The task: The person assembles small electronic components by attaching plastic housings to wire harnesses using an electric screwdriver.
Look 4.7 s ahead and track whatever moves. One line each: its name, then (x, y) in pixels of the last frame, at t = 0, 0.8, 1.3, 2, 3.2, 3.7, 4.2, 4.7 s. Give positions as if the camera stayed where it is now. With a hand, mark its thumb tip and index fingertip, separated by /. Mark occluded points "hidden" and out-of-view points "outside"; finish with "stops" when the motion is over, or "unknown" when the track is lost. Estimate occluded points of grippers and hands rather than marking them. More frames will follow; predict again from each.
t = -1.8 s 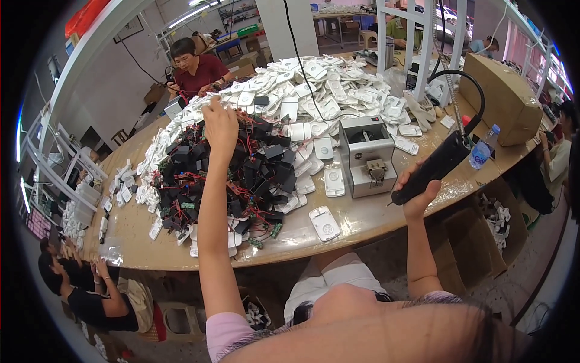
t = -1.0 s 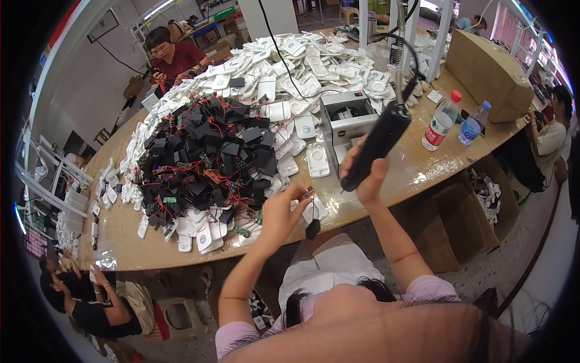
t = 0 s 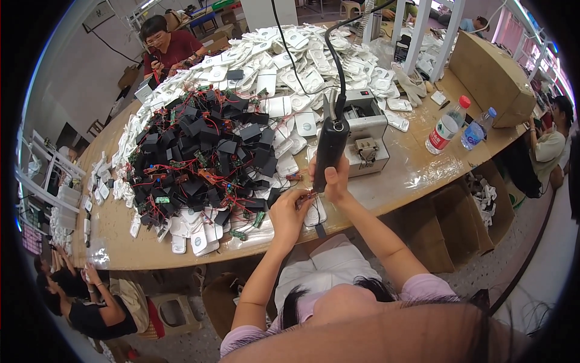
black electric screwdriver: (329, 152) (324, 156) (321, 153) (439, 139) (384, 110) (387, 109) (380, 107) (388, 113)
black module with wire harness: (320, 231) (311, 225) (313, 225) (279, 211) (306, 201) (305, 201) (297, 219) (301, 228)
left hand: (312, 200)/(307, 194) (310, 197)/(306, 190) (309, 197)/(306, 189) (224, 288)/(219, 270) (314, 197)/(308, 184) (309, 202)/(306, 194) (309, 192)/(307, 183) (296, 203)/(301, 190)

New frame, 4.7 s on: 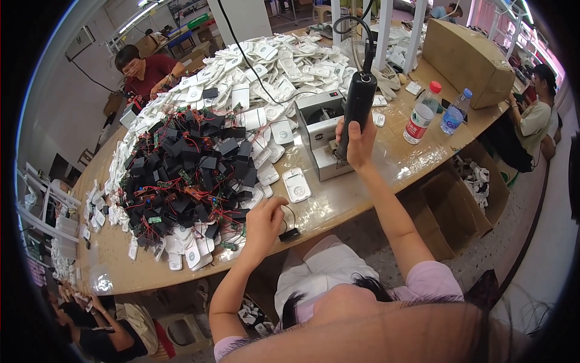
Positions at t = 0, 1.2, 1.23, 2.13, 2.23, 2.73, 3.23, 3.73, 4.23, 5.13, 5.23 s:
black electric screwdriver: (357, 111) (368, 97) (364, 100) (359, 111) (362, 115) (303, 130) (302, 129) (301, 131) (299, 133) (381, 103) (379, 108)
white plastic housing: (296, 185) (296, 185) (296, 185) (298, 183) (298, 182) (296, 185) (291, 187) (283, 194) (286, 199) hidden hidden
black module with wire harness: (290, 234) (295, 230) (296, 228) (303, 210) (303, 209) (304, 209) (305, 209) (307, 209) (308, 204) hidden hidden
left hand: (281, 210)/(284, 197) (295, 197)/(294, 190) (296, 195)/(295, 189) (297, 181)/(296, 173) (298, 180)/(297, 172) (298, 180)/(297, 172) (299, 180)/(299, 173) (300, 181)/(300, 173) (300, 177)/(300, 166) (295, 150)/(294, 135) (294, 140)/(294, 126)
right hand: (351, 119)/(348, 109) (375, 104)/(357, 98) (371, 106)/(355, 100) (355, 120)/(348, 110) (359, 124)/(348, 115) (295, 146)/(297, 132) (293, 147)/(298, 134) (291, 147)/(298, 137) (291, 148)/(299, 140) (386, 110)/(370, 100) (383, 114)/(367, 104)

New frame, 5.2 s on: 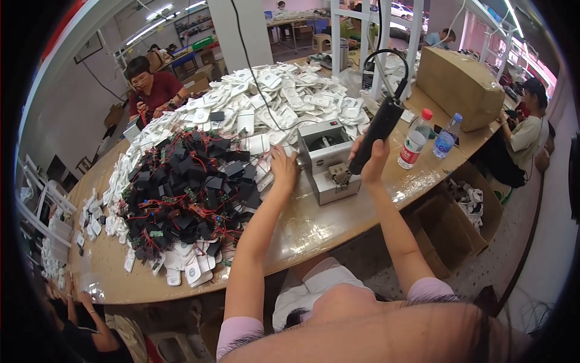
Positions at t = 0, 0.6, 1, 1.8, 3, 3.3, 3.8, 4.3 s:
black electric screwdriver: (377, 134) (359, 134) (356, 137) (389, 173) (394, 178) (365, 184) (335, 187) (334, 179)
white plastic housing: (285, 152) (285, 202) (290, 235) (296, 238) (296, 238) (296, 238) (298, 235) (298, 231)
black module with wire harness: hidden hidden hidden hidden (204, 153) (291, 257) (292, 258) (295, 254)
left hand: (296, 165)/(296, 152) (270, 198)/(272, 190) (278, 237)/(275, 225) (245, 193)/(239, 183) (191, 163)/(188, 146) (293, 240)/(286, 230) (300, 231)/(301, 220) (295, 223)/(293, 217)
right hand: (381, 140)/(367, 131) (359, 137)/(349, 135) (348, 139)/(350, 131) (393, 187)/(374, 167) (403, 194)/(375, 173) (375, 195)/(349, 182) (338, 199)/(323, 186) (337, 194)/(321, 178)

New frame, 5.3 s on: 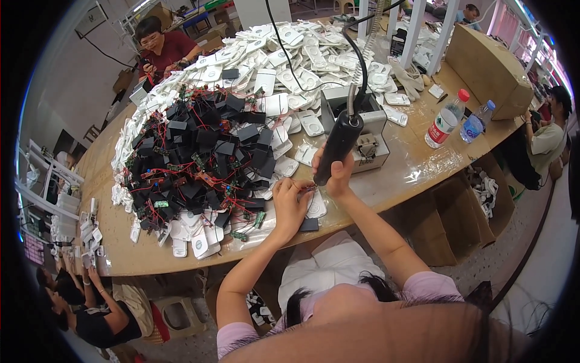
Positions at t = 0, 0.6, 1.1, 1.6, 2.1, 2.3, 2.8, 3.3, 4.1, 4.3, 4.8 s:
black electric screwdriver: (338, 147) (326, 149) (425, 140) (388, 104) (381, 114) (386, 104) (388, 117) (417, 141) (420, 160) (418, 159) (389, 152)
white plastic housing: (314, 202) (314, 204) (253, 291) hidden hidden hidden hidden hidden hidden hidden hidden
white plastic housing: (306, 155) (306, 155) (306, 155) (316, 159) (316, 196) (317, 200) stops
black module with wire harness: hidden hidden hidden hidden hidden hidden hidden hidden (278, 239) (279, 238) (303, 236)
left hand: (311, 193)/(310, 185) (311, 193)/(310, 184) (261, 280)/(264, 270) (322, 177)/(315, 161) (317, 216)/(313, 203) (314, 214)/(310, 199) (249, 103)/(240, 94) (258, 92)/(255, 88) (253, 213)/(247, 210) (262, 216)/(256, 208) (297, 205)/(291, 196)
right hand: (337, 164)/(325, 145) (326, 165)/(315, 156) (437, 162)/(400, 129) (393, 108)/(378, 101) (383, 120)/(369, 108) (376, 109)/(377, 106) (389, 127)/(375, 112) (422, 159)/(399, 133) (428, 180)/(399, 152) (426, 179)/(397, 152) (398, 170)/(368, 146)

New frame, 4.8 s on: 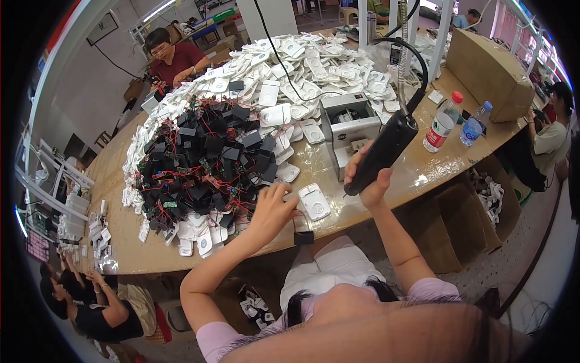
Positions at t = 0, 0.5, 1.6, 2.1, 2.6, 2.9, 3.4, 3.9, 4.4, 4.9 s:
black electric screwdriver: (382, 153) (360, 142) (353, 154) (353, 156) (356, 157) (362, 160) (382, 154) (381, 152) (358, 146) (350, 150)
black module with wire harness: (304, 238) (341, 211) (328, 225) (332, 222) (333, 220) (333, 220) (321, 224) stops
left hand: (298, 209)/(292, 200) (320, 201)/(322, 194) (317, 195)/(310, 191) (317, 193)/(310, 190) (317, 193)/(310, 188) (314, 193)/(308, 189) (311, 200)/(304, 200) (317, 200)/(311, 198) (313, 194)/(309, 186) (313, 195)/(307, 189)
right hand: (389, 170)/(362, 149) (365, 156)/(344, 141) (354, 168)/(341, 150) (353, 171)/(341, 152) (356, 172)/(343, 151) (367, 174)/(349, 152) (396, 171)/(370, 141) (396, 167)/(368, 140) (362, 159)/(342, 143) (351, 164)/(337, 148)

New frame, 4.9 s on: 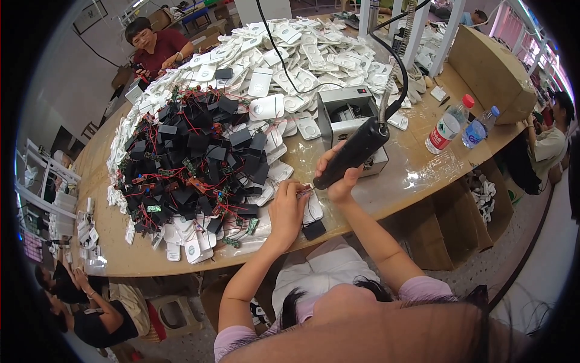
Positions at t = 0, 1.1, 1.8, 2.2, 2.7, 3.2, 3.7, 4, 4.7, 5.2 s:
black electric screwdriver: (352, 153) (349, 155) (326, 154) (311, 159) (319, 155) (331, 157) (421, 159) (425, 185) (424, 204) (410, 184)
white plastic housing: (280, 172) (280, 172) (280, 172) (280, 172) (280, 172) (280, 172) (280, 172) (275, 167) (305, 191) (303, 206)
left hand: (308, 196)/(301, 190) (309, 194)/(301, 190) (309, 194)/(300, 189) (308, 194)/(299, 188) (310, 195)/(301, 187) (307, 200)/(299, 195) (251, 277)/(244, 261) (289, 172)/(280, 166) (318, 203)/(319, 189) (214, 124)/(195, 106)
right hand: (354, 171)/(336, 149) (351, 175)/(334, 151) (326, 174)/(310, 165) (313, 183)/(297, 161) (327, 178)/(305, 166) (342, 176)/(318, 159) (429, 164)/(411, 154) (434, 185)/(415, 180) (433, 209)/(413, 199) (422, 188)/(399, 181)

